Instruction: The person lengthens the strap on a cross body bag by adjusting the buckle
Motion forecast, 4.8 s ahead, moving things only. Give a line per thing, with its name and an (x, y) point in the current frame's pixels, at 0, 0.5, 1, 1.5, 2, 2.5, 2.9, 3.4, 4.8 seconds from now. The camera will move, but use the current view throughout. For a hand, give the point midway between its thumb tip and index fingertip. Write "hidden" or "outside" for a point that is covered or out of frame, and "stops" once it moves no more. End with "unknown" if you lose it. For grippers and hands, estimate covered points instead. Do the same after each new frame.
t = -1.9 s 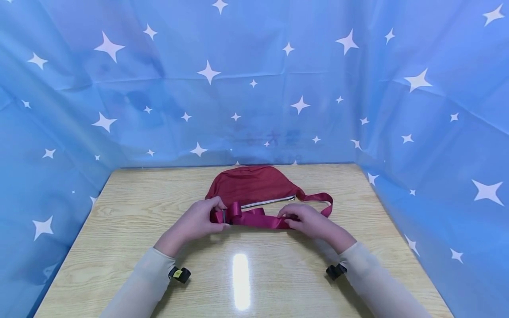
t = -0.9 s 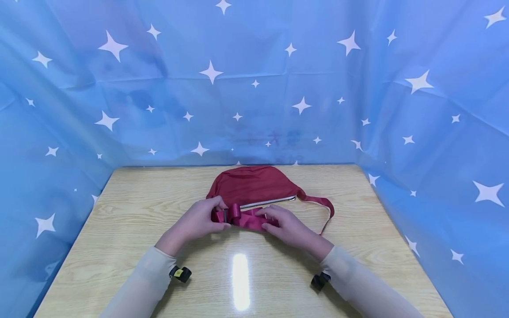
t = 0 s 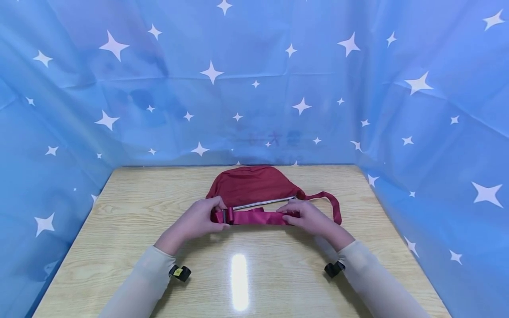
left hand: (232, 221) (233, 221) (234, 221) (233, 221) (236, 220) (242, 217) (232, 218) stops
right hand: (286, 216) (284, 216) (260, 222) (266, 216) (272, 217) (243, 216) (250, 218) stops

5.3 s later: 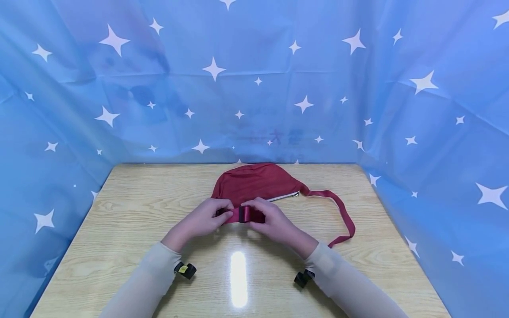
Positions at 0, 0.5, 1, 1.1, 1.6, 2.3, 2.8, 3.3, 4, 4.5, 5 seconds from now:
right hand: (250, 215) (249, 213) (249, 215) (248, 215) (245, 217) (246, 217) (248, 214) (251, 216) (254, 216) (258, 215) (269, 227)

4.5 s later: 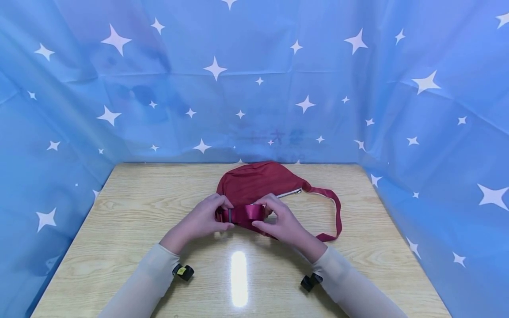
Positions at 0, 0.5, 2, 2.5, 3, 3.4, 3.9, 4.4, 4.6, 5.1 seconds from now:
right hand: (259, 215) (270, 227) (255, 215) (254, 214) (275, 213) (271, 211) (255, 214) (269, 210) (264, 212) (238, 216)

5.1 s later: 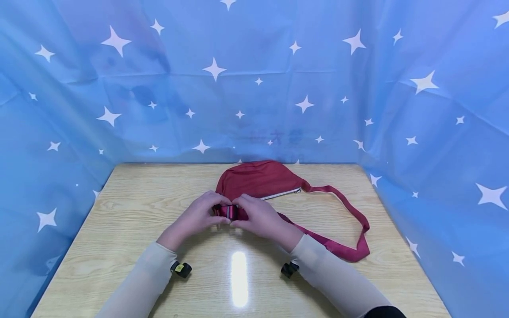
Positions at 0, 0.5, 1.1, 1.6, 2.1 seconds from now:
left hand: (236, 214) (230, 214) (223, 207) (212, 205) (210, 204)
right hand: (238, 216) (238, 213) (243, 207) (253, 211) (251, 211)

